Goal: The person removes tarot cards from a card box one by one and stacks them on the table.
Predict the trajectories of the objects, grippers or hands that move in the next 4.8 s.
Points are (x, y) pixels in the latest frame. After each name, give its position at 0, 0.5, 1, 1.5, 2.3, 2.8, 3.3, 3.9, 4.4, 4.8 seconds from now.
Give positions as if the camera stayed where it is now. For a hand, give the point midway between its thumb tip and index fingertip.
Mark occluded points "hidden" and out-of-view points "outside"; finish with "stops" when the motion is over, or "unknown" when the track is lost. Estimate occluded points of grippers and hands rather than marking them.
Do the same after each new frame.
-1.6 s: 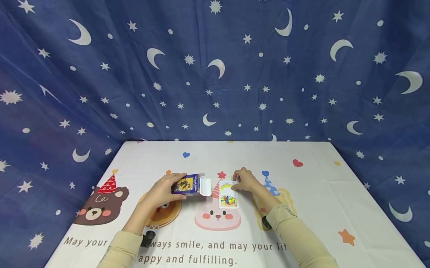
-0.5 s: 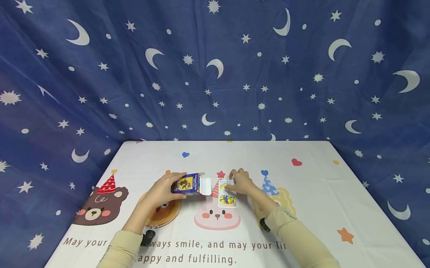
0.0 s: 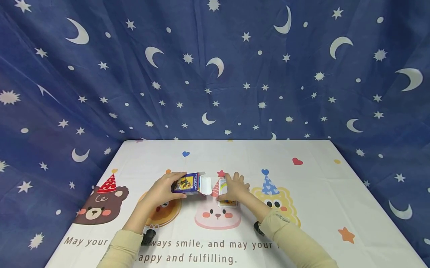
right hand: (220, 186) (220, 189) (225, 184) (228, 185) (227, 174) (225, 174) (217, 179) (210, 181) (207, 181) (207, 185)

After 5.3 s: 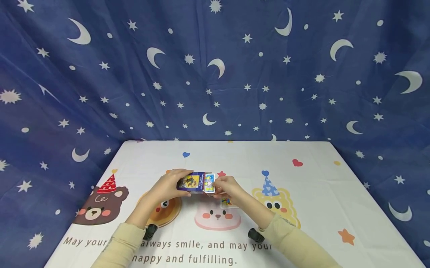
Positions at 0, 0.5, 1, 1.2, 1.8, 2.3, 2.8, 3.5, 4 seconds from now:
blue tarot card with dark silhouette: (209, 182) (213, 180) (215, 179) (218, 179) (227, 187) (229, 188) (232, 190) (230, 193) (232, 194)
left hand: (192, 183) (190, 182) (187, 183) stops
right hand: (212, 185) (221, 180) (228, 178) (231, 177) (235, 174) (235, 175) (234, 176) (233, 178) (233, 180)

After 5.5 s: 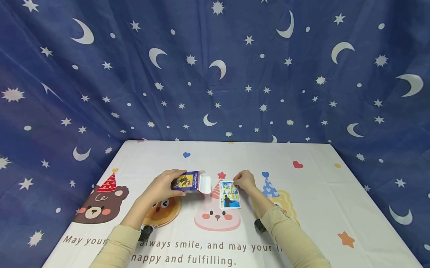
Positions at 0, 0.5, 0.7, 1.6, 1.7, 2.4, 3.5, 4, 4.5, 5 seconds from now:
purple tarot card box: (185, 181) (185, 182) (185, 182) (185, 183) (185, 182) (186, 182) (190, 182) (193, 182) stops
right hand: (234, 183) (235, 182) (238, 182) (238, 186) (238, 185) (237, 184) (230, 177) (219, 177) (213, 178) (210, 181)

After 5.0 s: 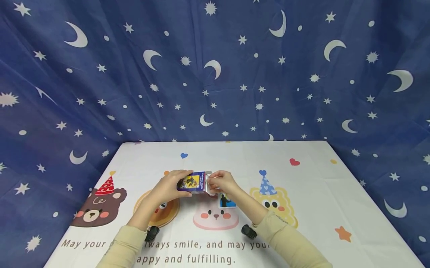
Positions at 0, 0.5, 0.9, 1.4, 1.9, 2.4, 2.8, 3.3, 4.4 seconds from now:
white tarot card with orange figure: hidden hidden (207, 182) (209, 183) (210, 181) (212, 181) (214, 180) (218, 180) (230, 188)
right hand: (208, 180) (207, 181) (207, 182) (208, 182) (214, 180) (219, 178) (225, 179) (230, 176) (236, 176)

